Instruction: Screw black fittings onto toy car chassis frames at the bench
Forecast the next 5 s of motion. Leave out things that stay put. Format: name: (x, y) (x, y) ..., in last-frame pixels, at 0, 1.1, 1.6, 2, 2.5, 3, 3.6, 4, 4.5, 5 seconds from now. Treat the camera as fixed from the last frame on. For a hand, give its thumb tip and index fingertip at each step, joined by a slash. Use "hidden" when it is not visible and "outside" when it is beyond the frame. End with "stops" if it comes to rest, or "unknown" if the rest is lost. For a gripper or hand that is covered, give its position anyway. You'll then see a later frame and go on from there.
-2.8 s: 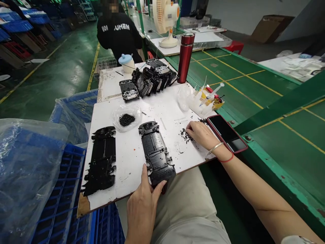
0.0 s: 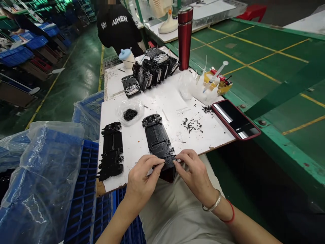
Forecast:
black toy car chassis: (158, 142) (160, 151) (163, 151) (162, 151) (161, 150) (161, 149) (159, 150) stops
left hand: (159, 164)/(164, 162) (169, 149)/(171, 149) (176, 149)/(177, 150) (175, 146)/(176, 149) (175, 146)/(177, 148) (173, 148)/(177, 148) (171, 146)/(174, 150) (171, 149)/(176, 149) (170, 149)/(174, 149) (170, 150)/(172, 152)
right hand: (176, 160)/(174, 160) (185, 156)/(185, 153) (186, 157)/(186, 153) (186, 156)/(186, 153) (185, 155)/(185, 153) (184, 155)/(184, 153) (183, 155)/(183, 154) stops

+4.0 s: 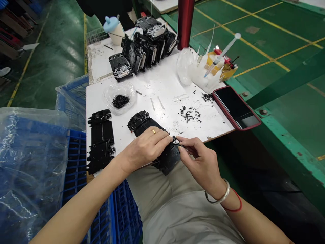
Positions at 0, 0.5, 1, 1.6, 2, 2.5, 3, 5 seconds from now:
black toy car chassis: (154, 142) (153, 144) (153, 144) (153, 142) (153, 143) (154, 143) (150, 145) (129, 160)
left hand: (168, 142)/(174, 142) (167, 142)/(172, 142) (167, 142)/(169, 145) (167, 141)/(171, 142) (167, 143)/(172, 143) (143, 151)/(139, 143) (163, 173)/(149, 155) (122, 177)/(123, 158)
right hand: (180, 148)/(180, 147) (180, 147)/(180, 147) (180, 148)/(179, 148) (180, 148)/(179, 148) (179, 149)/(179, 149) (181, 149)/(183, 149) (177, 156)/(177, 155) (124, 153)/(121, 153)

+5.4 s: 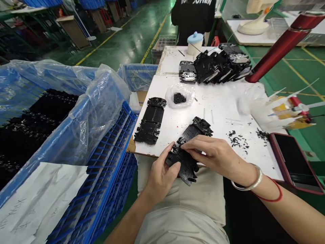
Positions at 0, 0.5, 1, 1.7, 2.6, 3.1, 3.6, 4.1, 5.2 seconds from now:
black toy car chassis: (188, 150) (190, 149) (189, 150) (188, 149) (190, 151) (193, 151) (199, 152) (211, 147) (215, 149)
left hand: (178, 161)/(174, 142) (181, 162)/(176, 141) (181, 161)/(177, 141) (179, 160)/(178, 141) (180, 155)/(178, 156) (180, 152)/(178, 156) (180, 157)/(180, 160) (186, 166)/(185, 161) (166, 116)/(155, 111)
right hand: (190, 149)/(183, 150) (188, 150)/(184, 150) (188, 150)/(184, 149) (187, 150)/(181, 149) (189, 159)/(188, 163) (195, 159)/(186, 153) (225, 160)/(223, 156) (223, 159)/(219, 158) (229, 156)/(224, 160)

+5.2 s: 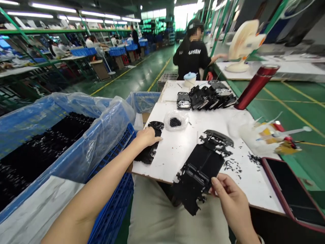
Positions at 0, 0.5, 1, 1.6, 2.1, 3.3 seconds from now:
black toy car chassis: (202, 171) (197, 179) (187, 189) (185, 192) (185, 189) (182, 197)
left hand: (162, 138)/(153, 133) (163, 129)/(160, 129) (153, 136)/(152, 139) (182, 164)/(189, 170) (185, 171)/(188, 168) (182, 177)/(183, 169)
right hand: (212, 177)/(211, 182) (211, 182)/(207, 189) (206, 186)/(202, 193) (202, 187)/(199, 195) (196, 186)/(200, 195) (197, 195)/(200, 201)

